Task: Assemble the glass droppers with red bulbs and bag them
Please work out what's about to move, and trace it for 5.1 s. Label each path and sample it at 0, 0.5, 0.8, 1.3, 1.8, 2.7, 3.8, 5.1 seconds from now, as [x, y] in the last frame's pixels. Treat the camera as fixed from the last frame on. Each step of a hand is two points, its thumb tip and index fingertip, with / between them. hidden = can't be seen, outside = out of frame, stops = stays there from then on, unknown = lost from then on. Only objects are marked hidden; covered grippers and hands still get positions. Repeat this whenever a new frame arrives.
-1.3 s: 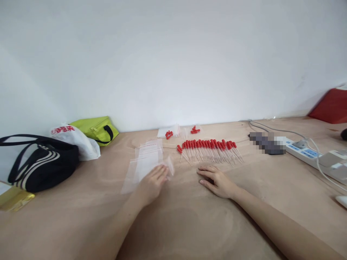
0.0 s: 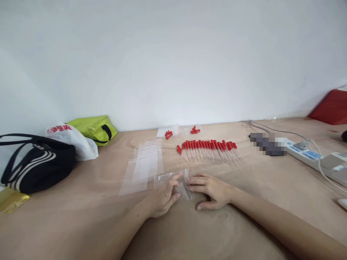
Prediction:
clear zip bag: [173, 186] [181, 185] [182, 185] [183, 186] [183, 186] [183, 186] [182, 185] [185, 184]
glass dropper with red bulb: [181, 153] [181, 153] [181, 153] [181, 149] [199, 148] [221, 158] [187, 184] [187, 182]
glass dropper with red bulb: [183, 150] [183, 150] [183, 150] [193, 148] [202, 147] [218, 171] [221, 170] [197, 178]
left hand: [177, 195]/[180, 189] [175, 195]/[181, 175] [176, 195]/[181, 177] [176, 195]/[180, 179] unknown
right hand: [200, 213]/[185, 190] [204, 212]/[190, 199] [193, 166]/[195, 171] [177, 149]/[181, 148] [195, 143]/[196, 145] [223, 157]/[224, 159] [201, 179]/[198, 176] [203, 179]/[199, 179]

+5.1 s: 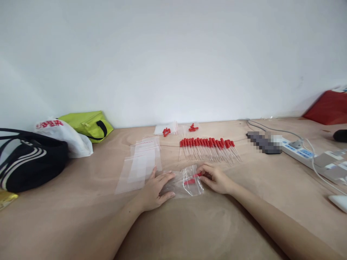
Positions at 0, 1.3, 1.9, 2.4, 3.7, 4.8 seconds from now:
clear zip bag: [183, 182] [182, 182] [181, 175] [181, 174] [181, 174] hidden
glass dropper with red bulb: [195, 177] [184, 173] stops
glass dropper with red bulb: [181, 147] [178, 142] [222, 153] [212, 157] [185, 170] [185, 170]
left hand: [173, 194]/[177, 177] [173, 195]/[175, 179] [175, 185]/[176, 173] [171, 183]/[174, 170] [172, 184]/[173, 174] unknown
right hand: [200, 177]/[197, 177] [183, 149]/[183, 150] [216, 152]/[217, 148] [208, 154]/[215, 147] [193, 149]/[194, 150] [205, 160]/[212, 148]

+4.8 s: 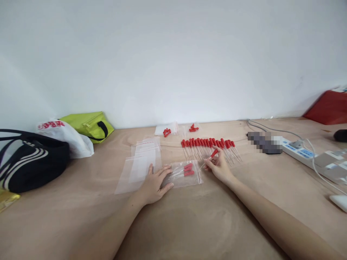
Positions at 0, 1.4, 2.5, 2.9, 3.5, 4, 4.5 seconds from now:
glass dropper with red bulb: [211, 157] [186, 168] [186, 168] [186, 168] [186, 168] hidden hidden
glass dropper with red bulb: hidden [194, 145] [212, 164] [216, 165] [199, 172] [189, 176] hidden
right hand: [205, 160]/[213, 148] [192, 147]/[194, 148] [212, 162]/[213, 161] [215, 164]/[219, 161] [203, 172]/[205, 169] [196, 179]/[198, 179] [194, 175]/[195, 178]

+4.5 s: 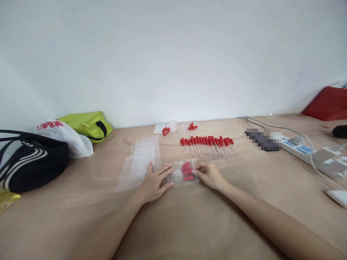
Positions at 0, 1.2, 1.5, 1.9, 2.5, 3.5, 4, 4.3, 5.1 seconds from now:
clear zip bag: [179, 173] [182, 170] [172, 159] [168, 152] stops
clear zip bag: [130, 174] [131, 170] [132, 172] [146, 174] [171, 176] [176, 180] [184, 181] [185, 181] [184, 178]
glass dropper with red bulb: hidden hidden hidden hidden hidden hidden hidden [198, 143] [213, 158]
left hand: [173, 183]/[176, 169] [142, 163]/[139, 160] [129, 166]/[117, 161] unknown
right hand: [193, 172]/[194, 176] [194, 162]/[198, 165] [183, 158]/[184, 156] [168, 166]/[168, 162] [194, 176]/[194, 167] [200, 209]/[186, 191] [199, 149]/[201, 151] [197, 146]/[198, 145] [210, 158]/[215, 149]

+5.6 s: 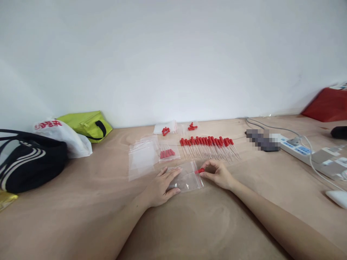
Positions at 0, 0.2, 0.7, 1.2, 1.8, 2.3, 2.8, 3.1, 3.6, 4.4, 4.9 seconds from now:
glass dropper with red bulb: [197, 173] [190, 177] stops
glass dropper with red bulb: hidden hidden hidden [193, 142] [212, 156] [196, 166] [187, 172] stops
glass dropper with red bulb: hidden hidden hidden hidden hidden hidden hidden [195, 141] [200, 140] [199, 160] [189, 170]
left hand: [179, 190]/[183, 171] [179, 190]/[183, 171] [179, 189]/[180, 180] [175, 187]/[180, 176] [176, 188]/[181, 177] [176, 188]/[178, 168] [176, 188]/[178, 169] [176, 189]/[178, 171] [177, 189]/[179, 173] [177, 188]/[180, 171] [178, 188]/[180, 170]
right hand: [201, 174]/[202, 171] [195, 178]/[196, 175] [200, 152]/[199, 151] [195, 144]/[196, 137] [210, 154]/[214, 148] [198, 167]/[199, 165] [200, 152]/[199, 153] [194, 147]/[194, 143] [198, 146]/[200, 135] [204, 158]/[202, 155] [194, 170]/[193, 168]

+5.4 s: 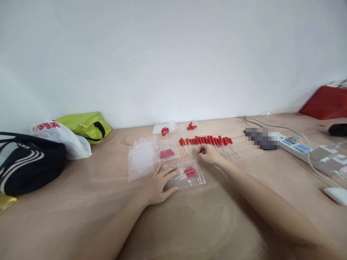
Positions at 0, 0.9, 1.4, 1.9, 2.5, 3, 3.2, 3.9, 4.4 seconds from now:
glass dropper with red bulb: hidden [217, 151] [210, 164] [206, 169] [191, 176] [190, 179] stops
glass dropper with red bulb: hidden hidden hidden hidden hidden [191, 144] [192, 144] [214, 150] [211, 156]
right hand: [200, 155]/[197, 155] [214, 150]/[220, 140] [212, 160]/[213, 158] [208, 167]/[212, 163] [198, 177]/[198, 180] [199, 153]/[196, 152] [195, 148]/[193, 146] [210, 150]/[215, 138] [208, 153]/[214, 150]

